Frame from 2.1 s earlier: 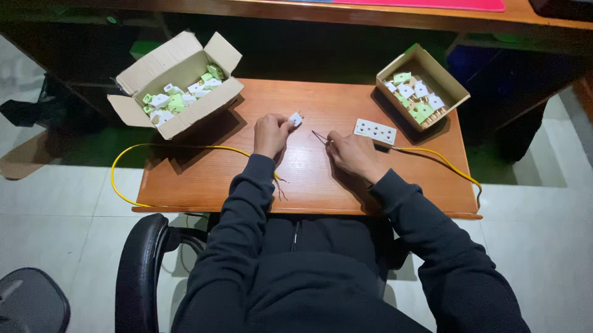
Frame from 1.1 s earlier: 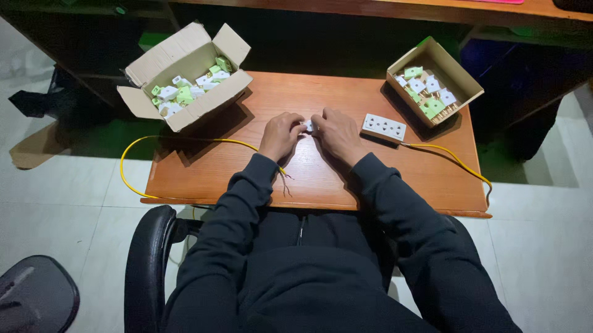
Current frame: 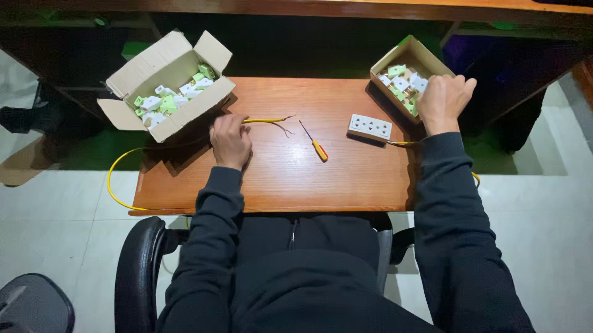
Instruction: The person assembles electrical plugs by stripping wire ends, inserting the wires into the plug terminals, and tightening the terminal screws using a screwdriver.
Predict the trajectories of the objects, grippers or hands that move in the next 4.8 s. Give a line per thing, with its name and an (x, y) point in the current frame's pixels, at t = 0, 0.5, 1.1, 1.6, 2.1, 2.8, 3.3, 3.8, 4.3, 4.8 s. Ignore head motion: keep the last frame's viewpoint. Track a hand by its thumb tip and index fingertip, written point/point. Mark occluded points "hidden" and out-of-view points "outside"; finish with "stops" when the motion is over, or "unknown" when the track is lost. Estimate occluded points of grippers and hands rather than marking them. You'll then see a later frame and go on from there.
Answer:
white plug: (420, 84) (414, 76) (410, 84) (409, 88) stops
yellow-handled screwdriver: (315, 143) (315, 143) (315, 143) (315, 143) (314, 143) (312, 146) (316, 148) (323, 142) (324, 135) (319, 142)
green plug body: hidden hidden hidden hidden (210, 76) (208, 78) (220, 82) (282, 136) (289, 139) (289, 140)
left hand: (245, 128)/(247, 118) (240, 142)/(249, 127) (241, 142)/(249, 126) (232, 138)/(238, 125) (205, 83)/(208, 67) (200, 80)/(203, 72) (229, 90)/(226, 77) (275, 137)/(283, 130) (287, 145)/(284, 132) (294, 145)/(291, 135)
right hand: (424, 91)/(433, 89) (424, 84)/(425, 86) (413, 91)/(424, 86) (373, 96)/(372, 93) (317, 174)/(307, 152) (317, 179)/(309, 154) (320, 171)/(318, 156) (333, 154)/(324, 148) (327, 136)/(325, 130) (324, 144)/(321, 143)

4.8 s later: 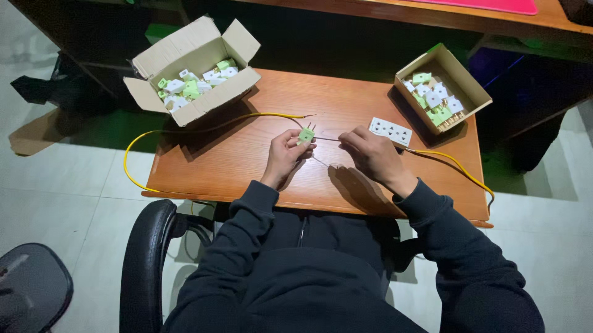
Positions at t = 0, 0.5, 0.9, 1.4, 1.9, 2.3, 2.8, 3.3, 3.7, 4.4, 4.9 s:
left hand: (310, 142)/(308, 132) (315, 143)/(313, 139) (317, 146)/(314, 144) stops
right hand: (342, 143)/(340, 143) (341, 143)/(339, 145) (338, 143)/(338, 138) (340, 141)/(340, 134) (339, 143)/(339, 136) (337, 151)/(336, 129) (346, 149)/(337, 130) (342, 143)/(338, 135) (343, 149)/(333, 131) (334, 154)/(333, 130) (341, 148)/(335, 137)

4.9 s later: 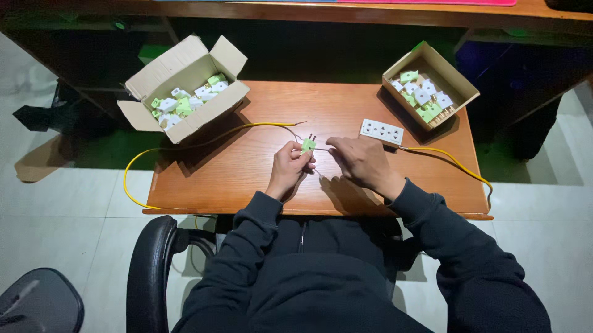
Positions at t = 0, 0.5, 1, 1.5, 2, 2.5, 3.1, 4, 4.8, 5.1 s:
yellow-handled screwdriver: (331, 151) (335, 152) (334, 152) (334, 152) (330, 150) (333, 145) (325, 143) (316, 136) stops
left hand: (311, 153)/(309, 151) (311, 152)/(309, 151) (311, 153)/(308, 151) (310, 152)/(308, 151) (308, 151)/(308, 148) (307, 150)/(308, 149) (302, 146)/(302, 144) (307, 141)/(312, 146) (312, 144)/(313, 139) (309, 146)/(311, 140)
right hand: (334, 152)/(328, 141) (330, 151)/(323, 139) (332, 153)/(326, 142) (326, 161)/(322, 136) (331, 151)/(322, 134) (334, 144)/(331, 135) (327, 160)/(325, 147) (312, 157)/(312, 136) (313, 155)/(315, 135) (315, 153)/(317, 132)

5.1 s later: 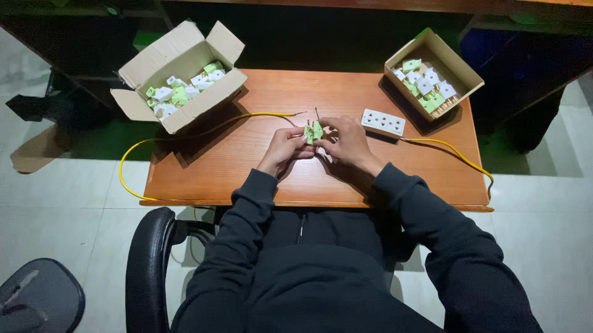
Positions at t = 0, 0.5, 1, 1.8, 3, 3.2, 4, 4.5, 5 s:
yellow-handled screwdriver: (322, 127) (322, 127) (322, 127) (322, 127) (322, 127) (322, 127) (335, 121) (333, 121) (328, 122)
green plug body: (309, 134) (305, 135) (306, 137) (308, 140) (307, 143) stops
brass plug pin: hidden hidden hidden hidden (316, 146) (320, 153) (328, 153) stops
left hand: (309, 136)/(311, 130) (301, 136)/(305, 127) (302, 139)/(307, 130) (305, 143)/(308, 132) (307, 141)/(309, 136) (301, 141)/(302, 135) (306, 142)/(301, 138) (303, 137)/(304, 129) (304, 141)/(301, 132)
right hand: (315, 144)/(317, 122) (314, 147)/(314, 128) (315, 147)/(314, 129) (314, 133)/(311, 127) (314, 138)/(312, 132) (316, 148)/(315, 142) (340, 127)/(343, 120) (342, 124)/(338, 118) (341, 123)/(338, 119)

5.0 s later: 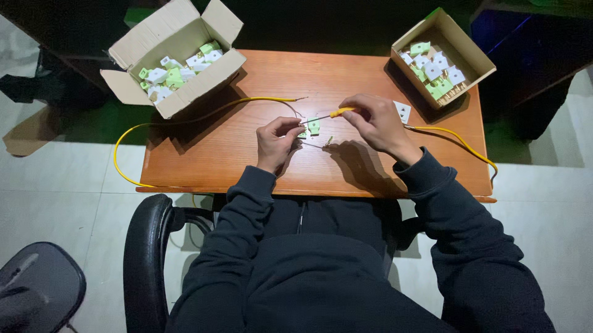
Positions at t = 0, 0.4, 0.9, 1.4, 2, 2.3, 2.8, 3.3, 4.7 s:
yellow-handled screwdriver: (334, 115) (333, 114) (334, 114) (333, 115) (336, 115) (338, 116) (334, 118) (335, 116) (367, 93)
brass plug pin: (301, 124) (299, 124) (299, 124) (300, 126) (302, 127) (303, 126) (299, 125) (299, 126) (327, 111)
left hand: (304, 128)/(300, 119) (304, 127)/(299, 119) (303, 127)/(299, 118) (306, 130)/(303, 123) (304, 129)/(302, 120) (308, 133)/(302, 119) (303, 128)/(291, 106) (303, 131)/(294, 109) (326, 115)/(329, 109)
right hand: (343, 110)/(339, 106) (344, 109)/(340, 105) (345, 107)/(341, 104) (341, 118)/(336, 112) (340, 120)/(336, 100) (342, 122)/(334, 98) (339, 108)/(330, 105) (339, 112)/(334, 101) (373, 83)/(367, 79)

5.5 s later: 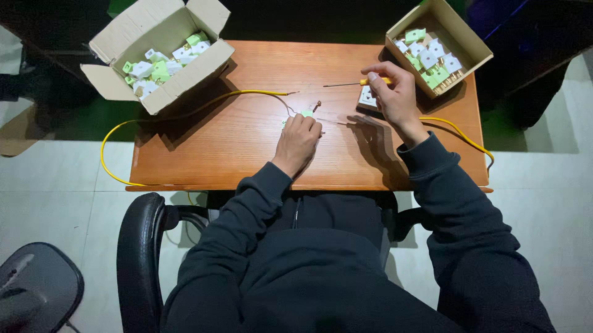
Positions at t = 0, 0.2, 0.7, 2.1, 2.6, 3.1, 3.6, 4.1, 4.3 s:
yellow-handled screwdriver: (362, 82) (361, 84) (340, 104) stops
brass plug pin: (322, 134) (312, 119) (306, 115) stops
left hand: (317, 126)/(313, 134) (313, 118)/(313, 121) (316, 120)/(309, 111) (311, 119)/(300, 98) (312, 121)/(301, 111) stops
right hand: (370, 73)/(363, 73) (368, 75)/(362, 75) (343, 96)/(337, 94) (342, 101)/(337, 88) (346, 97)/(338, 86) (349, 95)/(336, 90) (347, 109)/(336, 85) (346, 95)/(337, 94) (342, 103)/(336, 89)

